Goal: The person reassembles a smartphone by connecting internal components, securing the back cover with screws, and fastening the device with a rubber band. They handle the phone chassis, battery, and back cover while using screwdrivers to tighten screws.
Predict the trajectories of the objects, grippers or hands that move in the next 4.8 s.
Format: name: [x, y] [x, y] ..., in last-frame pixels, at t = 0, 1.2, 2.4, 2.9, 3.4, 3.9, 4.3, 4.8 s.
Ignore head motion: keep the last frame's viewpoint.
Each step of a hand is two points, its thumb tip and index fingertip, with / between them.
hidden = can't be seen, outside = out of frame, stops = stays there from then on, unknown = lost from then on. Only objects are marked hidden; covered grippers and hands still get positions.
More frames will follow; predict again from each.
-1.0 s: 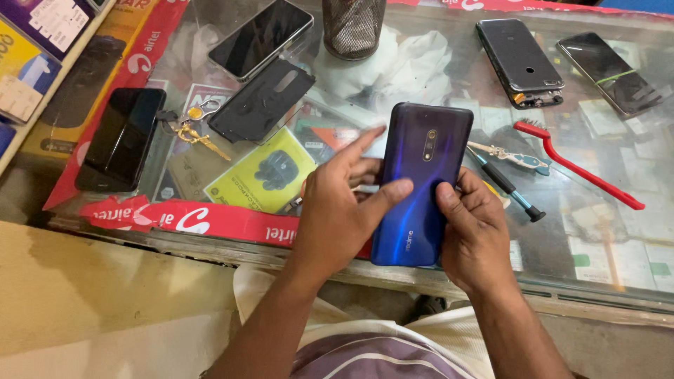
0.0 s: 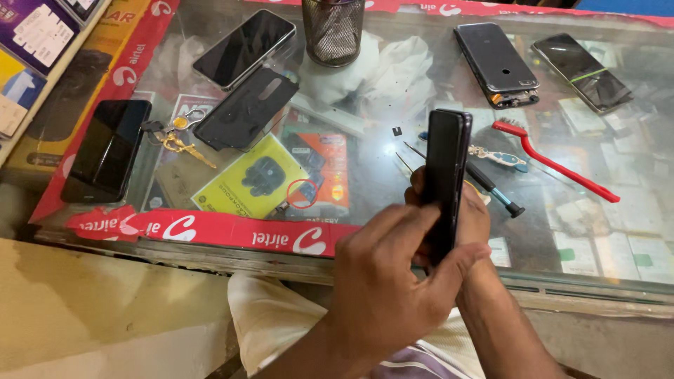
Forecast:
blue Realme smartphone: [445, 184] [424, 243] [427, 183] [383, 215] [372, 274] [383, 213] [376, 205] [363, 207]
red rubber band: [301, 194] [301, 194] [301, 194] [320, 193] [340, 192] [374, 180] [323, 228] [353, 170]
left hand: [467, 237]/[438, 211] [442, 254]/[427, 215] [307, 169]/[303, 156] [349, 184]/[346, 172] [346, 145]/[349, 140] [324, 218]/[285, 235] [220, 289]/[246, 279] [388, 192]/[366, 137]
right hand: [443, 177]/[423, 188] [421, 255]/[420, 224] [443, 189]/[437, 167] [408, 210]/[392, 189] [402, 253]/[371, 223] [395, 208]/[412, 149] [398, 198]/[404, 158] [386, 211]/[394, 170]

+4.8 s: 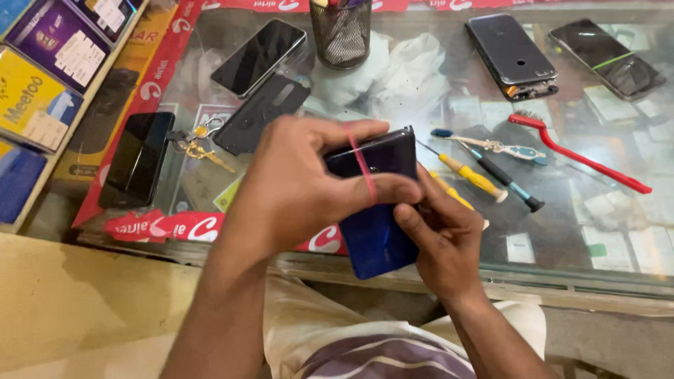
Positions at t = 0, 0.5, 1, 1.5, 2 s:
blue Realme smartphone: [377, 205] [381, 196] [398, 176] [391, 195] [383, 193]
red rubber band: [363, 168] [380, 193] [396, 173] [389, 184] [384, 177]
left hand: [398, 188]/[377, 135] [358, 109]/[376, 104] [374, 188]/[354, 167] [373, 192]/[347, 143] [366, 175]/[351, 130]
right hand: [400, 208]/[407, 167] [400, 194]/[430, 150] [423, 171]/[421, 159] [421, 172]/[419, 150] [389, 235]/[397, 197]

